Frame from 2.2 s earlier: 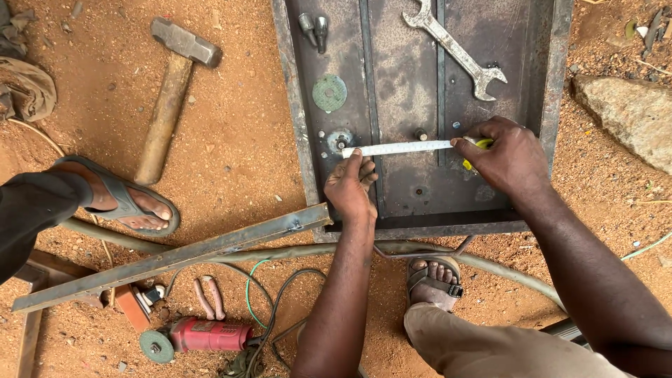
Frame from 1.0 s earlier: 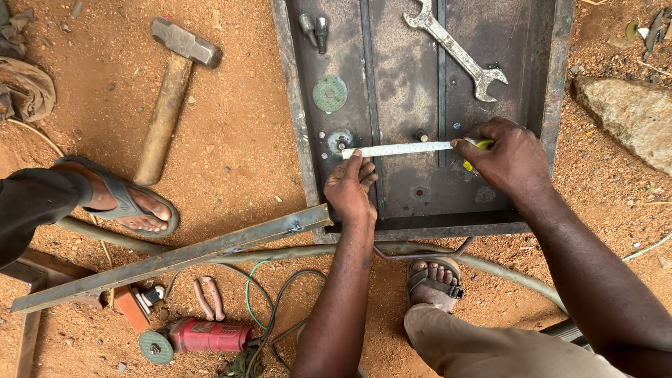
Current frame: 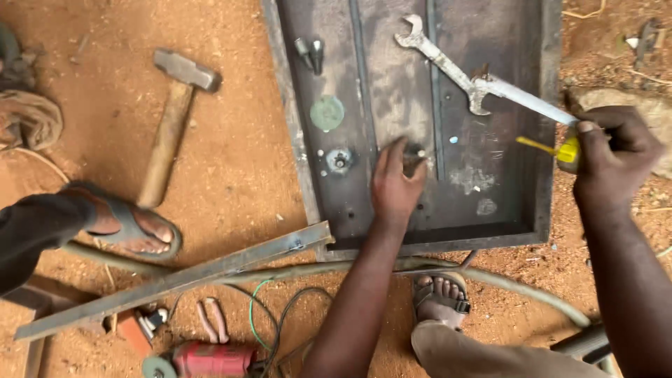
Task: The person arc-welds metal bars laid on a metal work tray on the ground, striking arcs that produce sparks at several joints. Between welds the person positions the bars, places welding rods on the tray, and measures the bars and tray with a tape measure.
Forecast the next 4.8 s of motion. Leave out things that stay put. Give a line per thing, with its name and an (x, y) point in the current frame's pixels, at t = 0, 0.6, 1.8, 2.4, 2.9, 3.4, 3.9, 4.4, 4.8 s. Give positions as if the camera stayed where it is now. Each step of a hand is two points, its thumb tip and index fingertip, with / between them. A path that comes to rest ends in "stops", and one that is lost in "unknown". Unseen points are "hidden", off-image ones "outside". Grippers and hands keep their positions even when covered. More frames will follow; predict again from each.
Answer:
yellow tape measure: (569, 151) (542, 151) (483, 185) (464, 169) (466, 166) (467, 164) (427, 248) (503, 162) (430, 130)
left hand: (424, 162)/(407, 136) (422, 151)/(412, 135) (395, 187)/(387, 171) (345, 174)/(349, 174) (342, 174)/(347, 172) (342, 174)/(348, 173) (400, 217)/(400, 214) (382, 213)/(383, 208) (421, 223)/(416, 216)
right hand: (584, 124)/(577, 130) (547, 125)/(548, 129) (468, 170)/(477, 171) (445, 164)/(460, 160) (446, 163)/(461, 160) (446, 161)/(463, 157) (421, 225)/(411, 226) (476, 162)/(482, 154) (429, 138)/(436, 119)

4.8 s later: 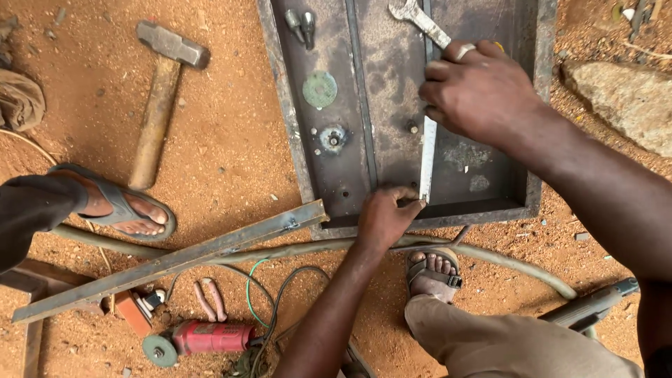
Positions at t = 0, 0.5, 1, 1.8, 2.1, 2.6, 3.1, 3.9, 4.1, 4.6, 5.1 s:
yellow tape measure: (433, 110) (423, 118) (423, 117) (464, 176) (513, 170) (511, 170) (510, 170) (509, 169) (495, 179) (457, 198) (429, 118)
left hand: (422, 205)/(416, 199) (423, 219)/(416, 214) (424, 219)/(417, 215) (436, 186)/(432, 178) (417, 146)/(399, 122) (419, 138)/(410, 115) (417, 135)/(409, 116) (415, 138)/(404, 116) (427, 173)/(419, 165) (423, 220)/(421, 209) (431, 225)/(422, 220)
right hand: (432, 118)/(439, 98) (422, 115)/(425, 94) (422, 115)/(424, 94) (459, 187)/(460, 171) (491, 171)/(502, 159) (492, 164)/(504, 156) (490, 165)/(502, 156) (489, 165)/(501, 156) (475, 179)/(482, 166) (447, 211)/(442, 192) (430, 113)/(433, 88)

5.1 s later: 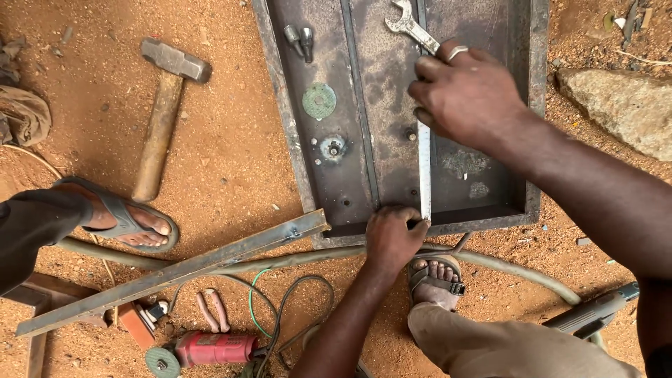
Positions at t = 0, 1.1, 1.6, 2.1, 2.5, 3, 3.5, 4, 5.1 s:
yellow tape measure: (424, 122) (418, 121) (495, 114) (462, 143) (457, 146) (459, 146) (460, 141) (460, 140) (433, 143)
left hand: (428, 226)/(419, 222) (427, 227)/(416, 224) (376, 189)/(372, 185) (349, 171)/(346, 172) (340, 164)/(339, 164) (341, 165)/(342, 163) (340, 165)/(340, 164) (340, 164)/(341, 164) (404, 149)/(397, 130)
right hand: (424, 117)/(426, 92) (415, 111)/(415, 90) (468, 131)/(478, 114) (439, 145)/(461, 136) (436, 145)/(457, 137) (436, 146)/(460, 135) (439, 144)/(460, 131) (438, 145)/(459, 132) (421, 146)/(421, 128)

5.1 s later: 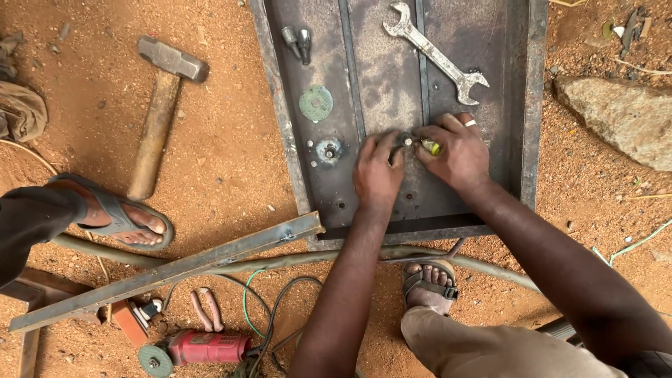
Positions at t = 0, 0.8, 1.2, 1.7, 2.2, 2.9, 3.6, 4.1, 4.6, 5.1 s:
yellow tape measure: (430, 147) (428, 146) (428, 144) (428, 145) (427, 145) (458, 197) (486, 118) (413, 126) (410, 127) (488, 117)
left hand: (402, 152)/(395, 133) (399, 150)/(396, 134) (399, 149)/(395, 135) (399, 149)/(395, 134) (398, 149)/(394, 135) (397, 170)/(392, 160) (429, 223)/(425, 222) (422, 232)/(416, 226) (419, 233)/(413, 230) (369, 202)/(370, 196)
right hand: (419, 149)/(419, 131) (416, 148)/(420, 131) (415, 148)/(420, 131) (415, 147)/(419, 131) (414, 147)/(418, 132) (435, 168)/(448, 162) (479, 127)/(481, 97) (415, 118)/(412, 97) (411, 117)/(410, 99) (471, 132)/(481, 111)

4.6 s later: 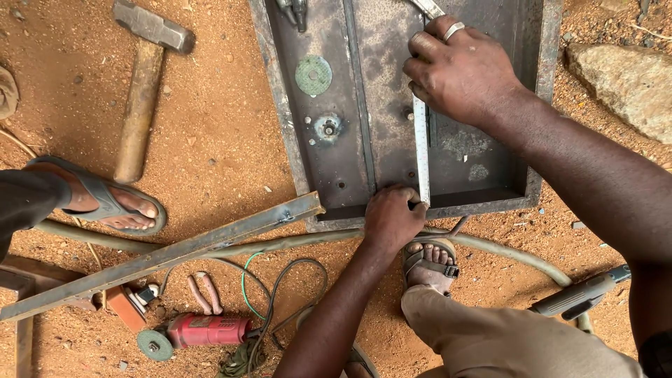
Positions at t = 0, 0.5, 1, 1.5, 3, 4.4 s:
yellow tape measure: (420, 94) (513, 81) (510, 117) (503, 119) (502, 120) (543, 225)
welding electrode holder with rod: (581, 294) (581, 294) (581, 294) (581, 294) (581, 294) (612, 280)
left hand: (423, 209)/(416, 206) (371, 178)/(372, 171) (343, 145)/(332, 145) (340, 142)/(330, 151) (338, 141)/(327, 154) (520, 297)/(518, 281)
right hand: (417, 85)/(416, 65) (482, 101)/(493, 78) (485, 119)/(501, 104) (481, 120)/(500, 110) (480, 121)/(495, 114) (553, 272)/(586, 290)

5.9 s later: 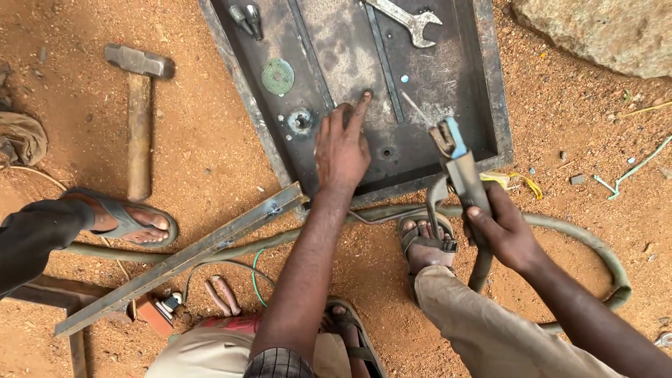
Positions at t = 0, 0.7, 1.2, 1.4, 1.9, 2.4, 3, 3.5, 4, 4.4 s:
welding electrode holder with rod: (461, 173) (455, 159) (456, 164) (457, 153) (454, 148) (454, 147) (458, 147) (457, 148) (470, 145) (467, 148)
right hand: (470, 208)/(468, 198) (465, 189)/(459, 177) (467, 195)/(456, 193) (465, 182)/(451, 180) (465, 174)/(449, 171) (465, 173)/(447, 168) (473, 166)/(451, 174) (471, 167)/(451, 174) (482, 169)/(459, 178) (479, 172)/(455, 177)

